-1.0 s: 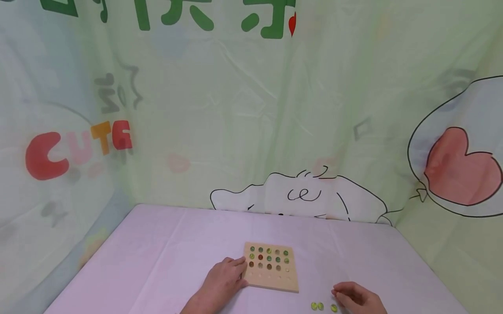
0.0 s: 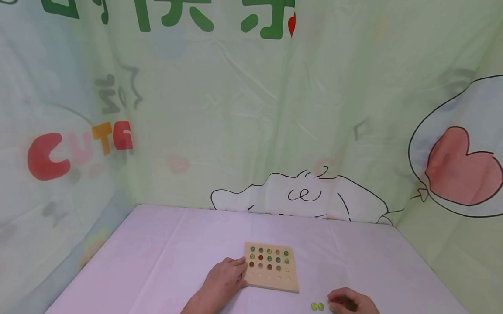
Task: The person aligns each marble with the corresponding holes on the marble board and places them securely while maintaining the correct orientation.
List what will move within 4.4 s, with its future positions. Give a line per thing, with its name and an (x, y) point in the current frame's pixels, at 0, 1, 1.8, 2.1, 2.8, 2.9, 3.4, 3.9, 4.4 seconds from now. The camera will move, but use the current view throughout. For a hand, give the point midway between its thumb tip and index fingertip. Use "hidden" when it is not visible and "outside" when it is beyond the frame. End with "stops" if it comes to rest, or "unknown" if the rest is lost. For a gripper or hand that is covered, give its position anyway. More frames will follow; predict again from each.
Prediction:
yellow-green glass marble: (332, 307) (330, 295) (322, 280) (317, 275) (299, 267) (297, 266) (291, 265) (288, 264) (287, 267)
right hand: (338, 300) (338, 293) (331, 276) (327, 270) (309, 262) (307, 262) (301, 261) stops

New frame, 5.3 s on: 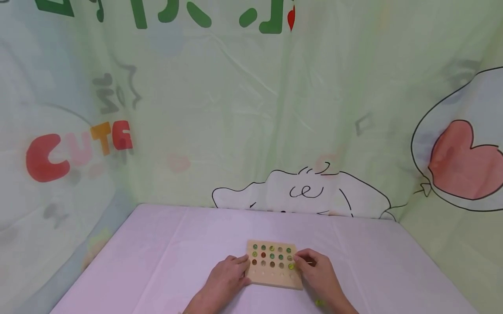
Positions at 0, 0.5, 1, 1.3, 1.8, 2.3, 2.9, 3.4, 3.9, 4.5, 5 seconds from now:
yellow-green glass marble: (322, 303) (322, 303) (322, 303) (322, 303) (322, 303) (322, 303) (324, 302) (322, 300) (322, 291) (316, 282) (298, 273)
right hand: (305, 254) (314, 256) (324, 262) (329, 269) (334, 285) (334, 295) (331, 299) (332, 297) (331, 290) (325, 277) (308, 268)

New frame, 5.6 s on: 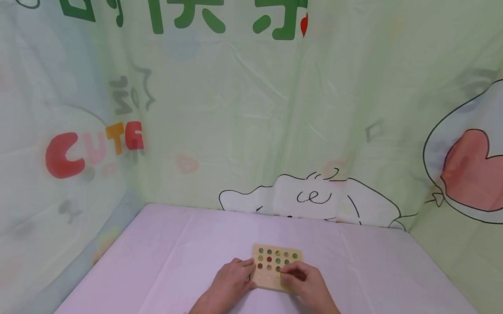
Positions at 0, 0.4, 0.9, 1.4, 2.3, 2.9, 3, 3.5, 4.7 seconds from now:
yellow-green glass marble: (282, 275) (271, 274) (261, 275) (260, 275) (254, 277) (252, 276) (252, 275) (259, 275) (259, 275)
right hand: (292, 271) (281, 271) (272, 270) (271, 271) (269, 272) (267, 270) (266, 269) (272, 268) (296, 265)

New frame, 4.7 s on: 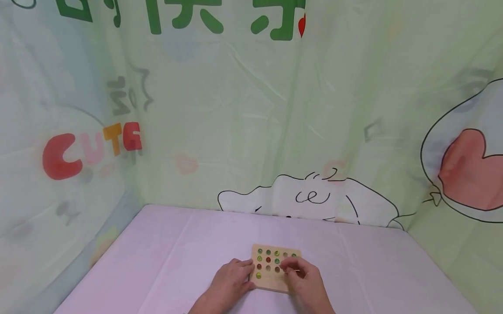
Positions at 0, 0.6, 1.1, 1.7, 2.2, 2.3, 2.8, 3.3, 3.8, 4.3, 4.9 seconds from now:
yellow-green glass marble: (323, 310) (323, 310) (323, 310) (322, 309) (321, 306) (320, 303) (316, 286) (298, 278) (278, 274) (271, 273) (268, 275)
right hand: (295, 265) (329, 277) (333, 296) (330, 305) (330, 303) (331, 300) (326, 282) (308, 273) (289, 270) (282, 270) (278, 273)

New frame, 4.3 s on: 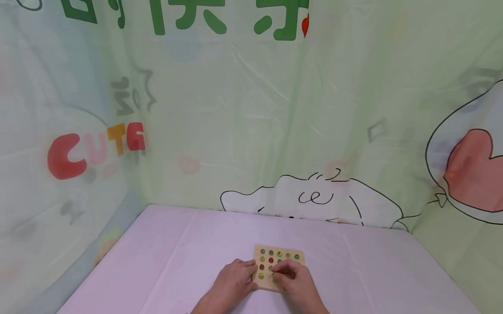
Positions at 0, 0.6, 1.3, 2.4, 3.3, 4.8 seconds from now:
right hand: (285, 270) (281, 274) (280, 274) (288, 268) (329, 279) unknown

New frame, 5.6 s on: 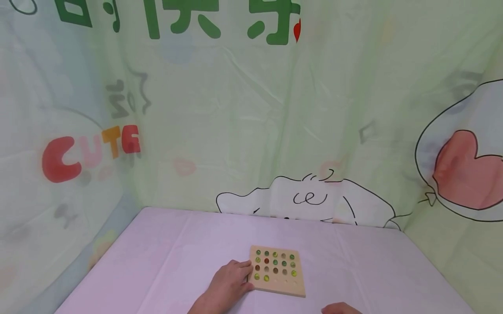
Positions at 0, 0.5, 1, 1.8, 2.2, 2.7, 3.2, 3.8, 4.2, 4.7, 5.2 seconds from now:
green glass marble: hidden (314, 304) (304, 293) (281, 279) (274, 278) stops

